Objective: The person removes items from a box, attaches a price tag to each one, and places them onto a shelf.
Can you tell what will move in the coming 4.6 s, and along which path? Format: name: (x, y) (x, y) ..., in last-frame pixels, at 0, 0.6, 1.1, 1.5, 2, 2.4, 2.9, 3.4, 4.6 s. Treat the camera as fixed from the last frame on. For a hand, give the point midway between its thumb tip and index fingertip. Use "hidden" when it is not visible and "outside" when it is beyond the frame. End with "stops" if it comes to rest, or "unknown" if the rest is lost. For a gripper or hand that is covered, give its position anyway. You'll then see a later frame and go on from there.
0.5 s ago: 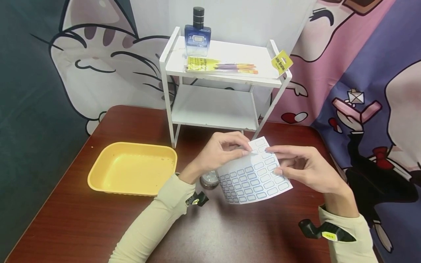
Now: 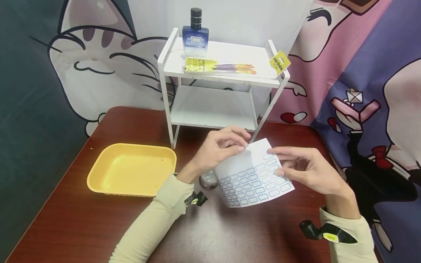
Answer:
sheet of blue-bordered price labels: (255, 175) (264, 170) (272, 170) (271, 185) (267, 189) stops
small round clear plastic jar: (209, 180) (209, 180) (209, 180) (209, 180) (209, 180) (209, 180) (209, 180) (213, 175) (226, 162)
small white price sticker: (247, 148) (242, 150) (238, 149) (232, 151) (224, 153) (219, 155) (217, 155) (216, 155) (216, 161)
left hand: (246, 148) (240, 149) (234, 151) (229, 154) (223, 155) (217, 157) (216, 157) (216, 156) (216, 163)
right hand: (274, 164) (288, 161) (296, 162) (295, 173) (297, 183) (264, 167) (217, 174) (208, 176) (221, 164)

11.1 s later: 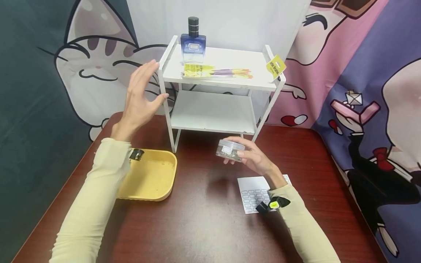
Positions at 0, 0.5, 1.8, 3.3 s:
small round clear plastic jar: (231, 150) (225, 154) (206, 118) (207, 114)
small white price sticker: (227, 150) (224, 156) (204, 124) hidden
right hand: (229, 147) (225, 149) (204, 118) (206, 114)

